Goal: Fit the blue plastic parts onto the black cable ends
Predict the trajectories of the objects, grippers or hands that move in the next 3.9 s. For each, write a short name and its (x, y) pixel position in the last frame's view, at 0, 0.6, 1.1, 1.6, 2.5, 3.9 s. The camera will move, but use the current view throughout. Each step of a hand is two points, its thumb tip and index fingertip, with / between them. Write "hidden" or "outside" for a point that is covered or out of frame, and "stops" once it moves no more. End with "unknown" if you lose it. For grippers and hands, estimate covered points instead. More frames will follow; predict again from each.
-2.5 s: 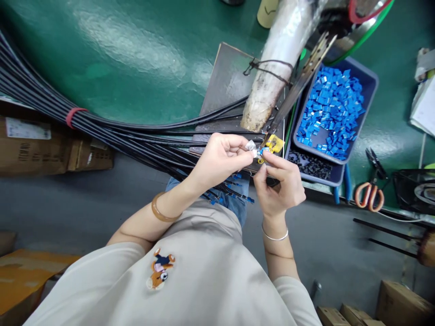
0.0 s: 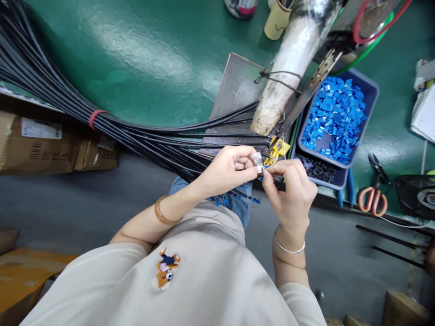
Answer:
black cable with blue connector: (256, 167) (256, 160) (254, 168) (254, 163) (259, 155) (254, 168)
left hand: (261, 171)/(256, 171) (263, 161)/(259, 165) (263, 172)/(257, 174) (261, 165)/(257, 169) (262, 155)/(257, 160) (262, 173)/(253, 170)
right hand: (265, 172)/(267, 174) (269, 168)/(269, 165) (268, 171)/(269, 170) (269, 171)/(270, 169) (268, 166)/(269, 167) (276, 170)/(274, 170)

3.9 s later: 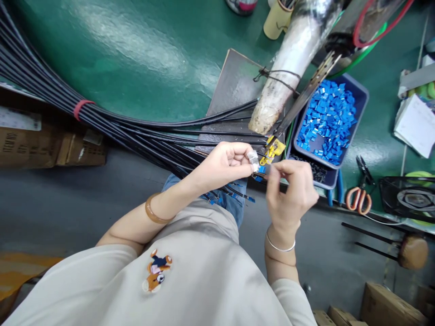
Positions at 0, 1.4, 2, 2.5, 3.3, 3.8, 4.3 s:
black cable with blue connector: (251, 167) (252, 154) (253, 155) (251, 159) (245, 178) (250, 172) (246, 171)
left hand: (259, 173)/(250, 169) (259, 156)/(256, 161) (259, 157)/(258, 163) (258, 161)/(255, 164) (251, 184)/(245, 185) (256, 175)/(256, 175) (254, 174)/(255, 176)
right hand: (272, 170)/(271, 170) (268, 164)/(268, 164) (268, 163)/(268, 163) (266, 168)/(267, 168) (262, 173)/(264, 176) (274, 177)/(274, 173) (263, 176)/(259, 174)

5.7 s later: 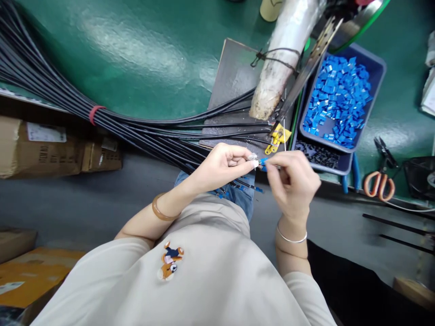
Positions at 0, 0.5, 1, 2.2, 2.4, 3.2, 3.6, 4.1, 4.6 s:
black cable with blue connector: (251, 163) (254, 152) (255, 139) (253, 143) (254, 144) (251, 155) (254, 151) (257, 144) (258, 142)
left hand: (260, 165)/(250, 172) (263, 153)/(257, 162) (266, 140)/(259, 150) (265, 142)/(262, 151) (265, 146)/(262, 153) (260, 160)/(263, 160) (261, 154)/(260, 159) (263, 147)/(260, 152) (263, 145)/(261, 149)
right hand: (272, 166)/(269, 165) (272, 162)/(277, 160) (272, 152)/(275, 155) (271, 153)/(270, 156) (270, 156)/(271, 156) (264, 161)/(266, 162) (307, 159)/(319, 150) (270, 156)/(273, 157) (270, 152)/(274, 152)

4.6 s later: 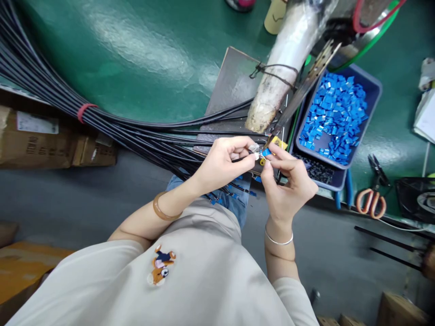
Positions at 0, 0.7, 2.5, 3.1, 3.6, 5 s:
black cable with blue connector: (253, 154) (254, 152) (242, 165) (247, 158) (248, 157) (252, 153)
thin silver solder wire: hidden hidden (289, 136) (299, 135) (284, 137) (279, 141)
right hand: (265, 165)/(268, 166) (266, 164)/(269, 165) (254, 172)/(250, 168) (268, 172)/(262, 172) (262, 172)/(265, 175) (265, 166)/(265, 166)

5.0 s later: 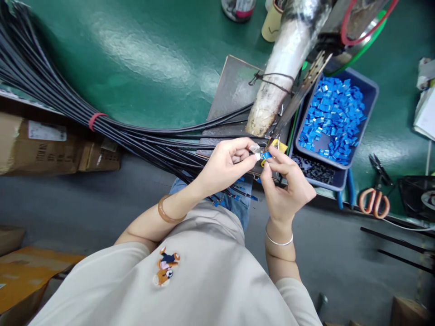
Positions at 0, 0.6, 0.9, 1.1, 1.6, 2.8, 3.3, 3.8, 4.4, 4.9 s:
black cable with blue connector: (253, 156) (253, 163) (244, 193) (238, 190) hidden hidden hidden hidden hidden hidden
black cable with bare wire ends: hidden hidden hidden hidden (234, 136) (246, 169) (247, 168) (244, 170) (243, 170) (243, 175)
thin silver solder wire: (279, 143) (279, 146) (301, 141) (321, 137) (320, 139) (288, 156) (275, 159) stops
left hand: (262, 158)/(256, 161) (265, 166)/(258, 169) (251, 200)/(249, 205) (250, 201)/(249, 199) (226, 137)/(231, 141) (258, 171)/(251, 175) (257, 170)/(250, 180) (257, 172)/(252, 175) (254, 174)/(250, 177) (251, 174)/(246, 177)

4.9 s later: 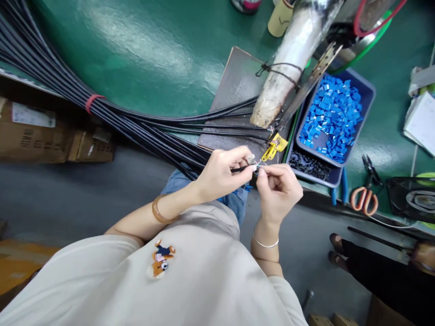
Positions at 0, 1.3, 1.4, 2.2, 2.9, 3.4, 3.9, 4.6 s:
black cable with bare wire ends: (245, 168) (247, 159) (247, 159) (248, 160) (253, 158) (254, 160) (249, 161) (249, 162)
thin silver solder wire: (277, 154) hidden hidden (279, 152) (296, 140) (303, 139) hidden hidden
left hand: (253, 166)/(248, 169) (258, 162)/(251, 159) (257, 163)/(251, 160) (256, 162)/(253, 162) (251, 164)/(254, 161) (237, 163)/(246, 159) (263, 168)/(254, 162) (259, 167)/(254, 166)
right hand: (260, 169)/(258, 172) (259, 163)/(259, 163) (258, 164)/(257, 165) (266, 170)/(268, 162) (276, 167)/(275, 159) (279, 167)/(277, 161) (268, 166)/(268, 166) (262, 164)/(263, 164)

